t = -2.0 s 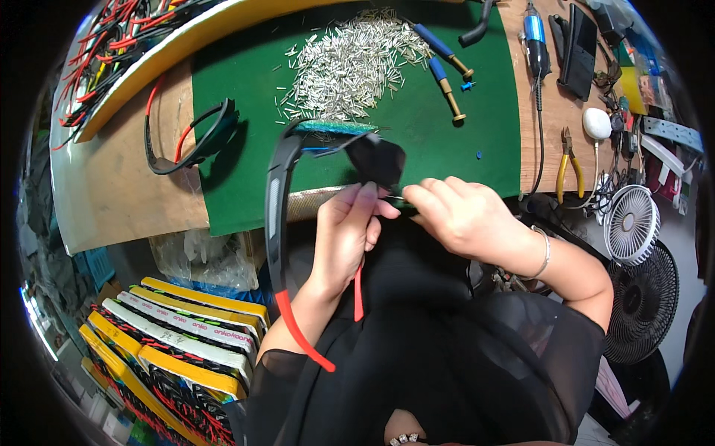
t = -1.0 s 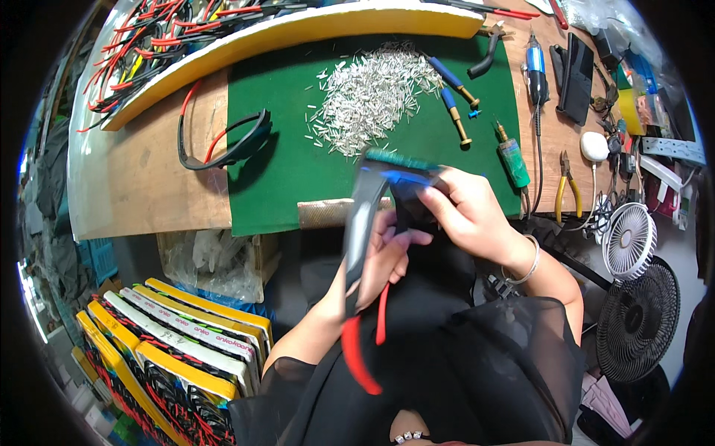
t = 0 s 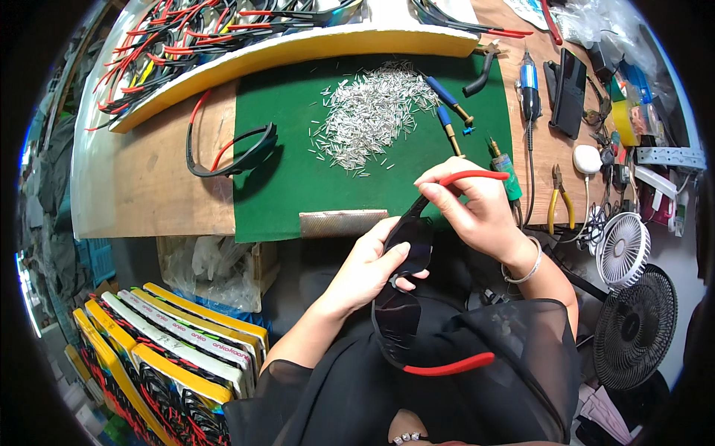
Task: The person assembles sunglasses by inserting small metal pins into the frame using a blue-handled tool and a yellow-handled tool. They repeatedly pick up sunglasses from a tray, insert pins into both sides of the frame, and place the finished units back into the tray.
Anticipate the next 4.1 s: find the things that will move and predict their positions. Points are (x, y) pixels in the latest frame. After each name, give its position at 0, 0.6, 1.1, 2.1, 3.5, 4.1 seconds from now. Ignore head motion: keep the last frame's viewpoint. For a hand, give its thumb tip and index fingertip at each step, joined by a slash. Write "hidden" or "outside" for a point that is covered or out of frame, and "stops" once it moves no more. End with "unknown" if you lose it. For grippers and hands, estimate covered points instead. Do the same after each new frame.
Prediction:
black sunglasses with red temple tips: (400, 279) (377, 291) (355, 294) (357, 295) (276, 261) (203, 198)
black sunglasses with red temple tips: (248, 154) (248, 154) (248, 154) (248, 154) (238, 162) (363, 169)
blue and brass precision screwdriver: (448, 128) (441, 114) (431, 218) (416, 223) (434, 155) (434, 155)
left hand: (411, 242)/(415, 220) (403, 234)/(422, 243) (391, 237)/(407, 246) (398, 234)/(418, 249) (207, 231)/(210, 210) (156, 196)/(146, 196)
right hand: (424, 189)/(429, 189) (442, 134)/(454, 126) (439, 224)/(435, 220) (418, 263)/(430, 239) (276, 158)/(254, 147) (402, 194)/(396, 182)

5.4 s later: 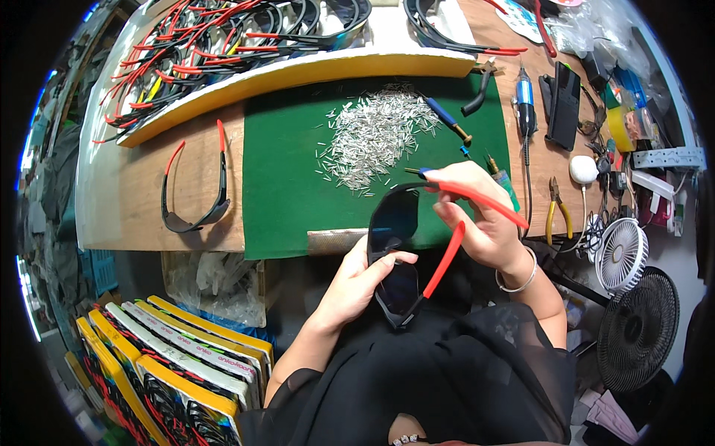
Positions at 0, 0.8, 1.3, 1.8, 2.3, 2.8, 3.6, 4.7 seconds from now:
black sunglasses with red temple tips: (393, 251) (359, 217) (336, 204) (325, 188) (345, 218) (347, 219) (351, 220) (410, 243)
blue and brass precision screwdriver: (429, 174) (429, 174) (429, 174) (429, 172) (420, 244) (418, 241) (413, 240) (450, 256)
left hand: (394, 255)/(401, 232) (366, 227)/(371, 216) (378, 237)/(398, 240) (373, 237)/(391, 248) (378, 230)/(392, 244) unknown
right hand: (440, 205)/(431, 178) (411, 289)/(402, 281) (403, 290)/(396, 282) (438, 178)/(441, 166) (424, 259)/(428, 251) (421, 251)/(425, 245) (421, 252)/(421, 241) (444, 262)/(444, 251)

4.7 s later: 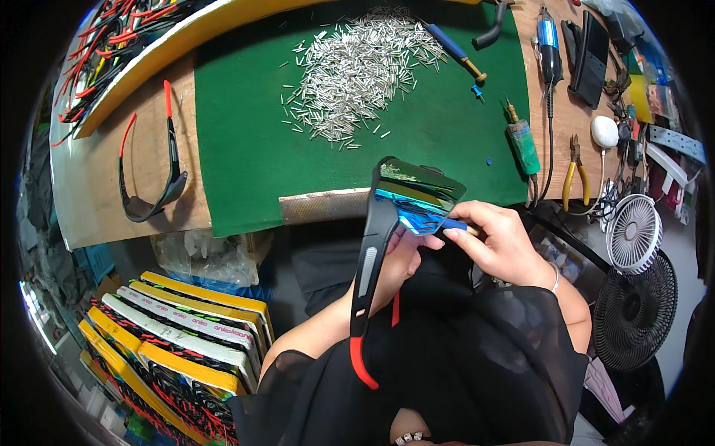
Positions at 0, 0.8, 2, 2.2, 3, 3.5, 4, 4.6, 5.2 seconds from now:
black sunglasses with red temple tips: (408, 198) (350, 198) (329, 183) (383, 180) (358, 129) (341, 169) (345, 180) (351, 182) (359, 193)
blue and brass precision screwdriver: (459, 226) (430, 209) (457, 174) (448, 111) (457, 116) (457, 116) (455, 213) (431, 208) (431, 210)
left hand: (415, 223)/(428, 221) (396, 212)/(413, 229) (389, 213)/(406, 224) (395, 211)/(410, 211) (384, 205)/(400, 193) (391, 215)/(410, 222) (394, 212)/(414, 222) stops
right hand: (450, 229)/(450, 214) (430, 220)/(435, 208) (465, 183)/(462, 166) (462, 135)/(452, 105) (415, 159)/(406, 148) (451, 140)/(460, 116) (454, 217)/(456, 210) (434, 211)/(434, 206) (438, 201)/(435, 209)

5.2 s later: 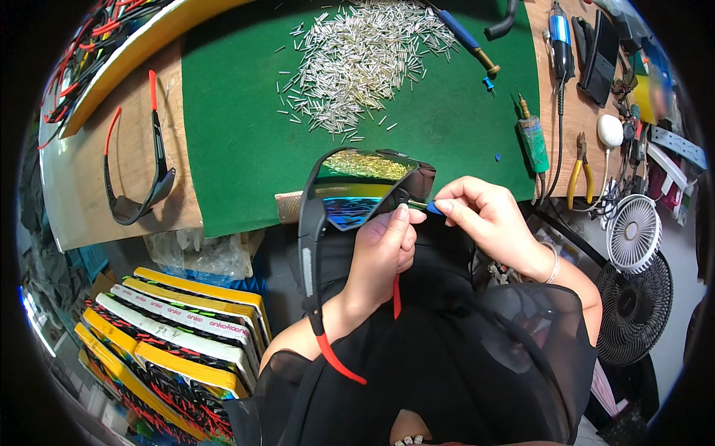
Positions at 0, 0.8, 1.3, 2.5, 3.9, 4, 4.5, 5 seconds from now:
black sunglasses with red temple tips: (360, 187) (350, 181) (349, 192) (354, 178) (352, 171) stops
right hand: (444, 198)/(440, 205) (439, 207)/(441, 205) (433, 212)/(442, 209) (436, 211)/(455, 197) (444, 215)/(461, 208) (445, 212)/(461, 208) (443, 217)/(461, 204) (447, 219)/(464, 202)

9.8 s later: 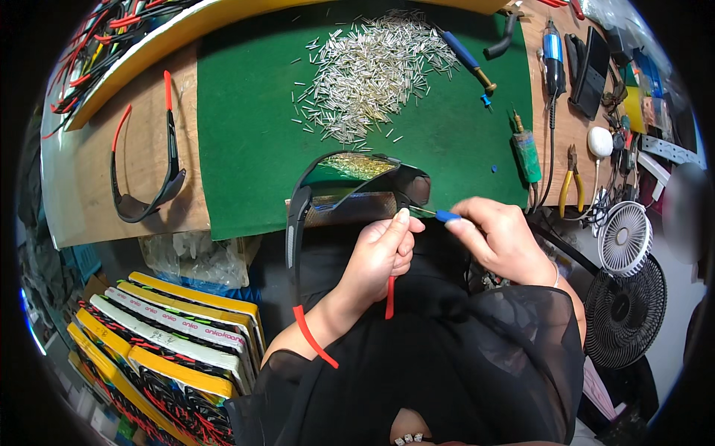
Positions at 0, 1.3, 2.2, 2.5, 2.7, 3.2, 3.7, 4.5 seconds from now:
black sunglasses with red temple tips: (357, 178) (372, 206) (432, 241) (418, 207) (400, 204) (340, 212) (305, 207) (317, 198)
blue and brass precision screwdriver: (450, 217) (460, 124) (469, 131) stops
green corded electric screwdriver: (525, 155) (525, 155) (525, 155) (525, 155) (525, 155) (525, 155) (523, 144) (443, 165)
left hand: (400, 212)/(419, 228) (399, 236)/(408, 230) (422, 244)/(424, 229) (413, 232)/(422, 228) (407, 226)/(418, 242) (394, 220)/(406, 232) (364, 215)/(379, 223) (372, 201)/(387, 216)
right hand: (453, 225)/(464, 222) (480, 167)/(477, 130) (444, 215)/(433, 201) (440, 206)/(433, 197) (430, 211)/(424, 202) (428, 220)/(418, 190) (513, 143)/(524, 122) (441, 181)/(435, 141)

